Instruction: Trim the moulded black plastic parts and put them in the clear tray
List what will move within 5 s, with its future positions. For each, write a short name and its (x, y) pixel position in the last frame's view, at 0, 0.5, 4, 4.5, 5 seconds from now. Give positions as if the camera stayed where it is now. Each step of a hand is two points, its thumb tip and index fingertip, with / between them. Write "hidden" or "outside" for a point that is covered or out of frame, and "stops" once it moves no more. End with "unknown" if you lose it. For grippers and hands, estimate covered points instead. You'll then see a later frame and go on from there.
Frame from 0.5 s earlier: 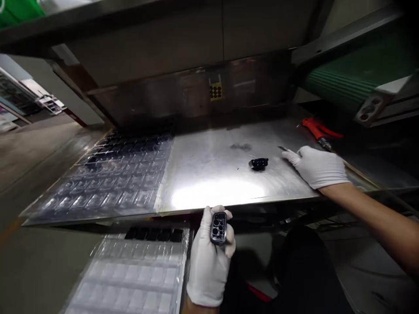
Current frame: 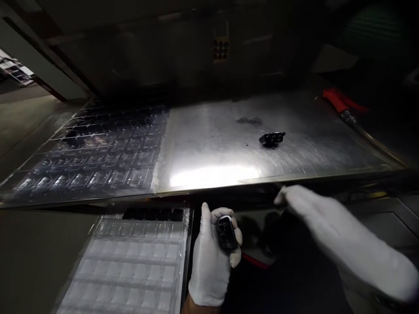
black moulded plastic part: (226, 234) (229, 243) (224, 145) (223, 141) (223, 141)
black moulded plastic part: (272, 139) (272, 139) (272, 139) (278, 134) (282, 192)
white-handled trimming knife: (288, 194) (258, 251) (329, 247) hidden hidden
left hand: (209, 205)/(232, 214) (217, 215)/(238, 222) (250, 143)/(232, 137) (301, 137)/(283, 129) (298, 160)/(304, 181)
right hand: (293, 193)/(278, 200) (258, 255)/(256, 285) (292, 239)/(285, 260) unknown

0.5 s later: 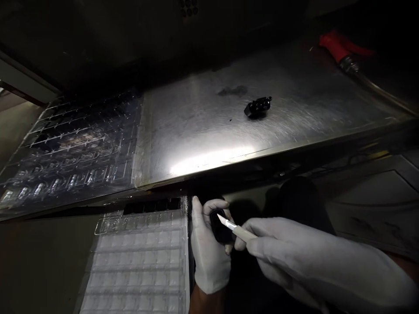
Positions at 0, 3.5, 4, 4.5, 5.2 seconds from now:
black moulded plastic part: (220, 226) (199, 125) (200, 121) stops
black moulded plastic part: (258, 107) (258, 107) (264, 101) (267, 168) (245, 215)
white-handled trimming knife: (242, 233) (315, 221) hidden hidden (334, 231)
left hand: (200, 203)/(224, 206) (225, 117)/(205, 113) (287, 100)/(267, 95) (276, 127)/(288, 152) (237, 185)/(262, 200)
right hand: (244, 237)/(244, 265) (281, 215)/(275, 236) unknown

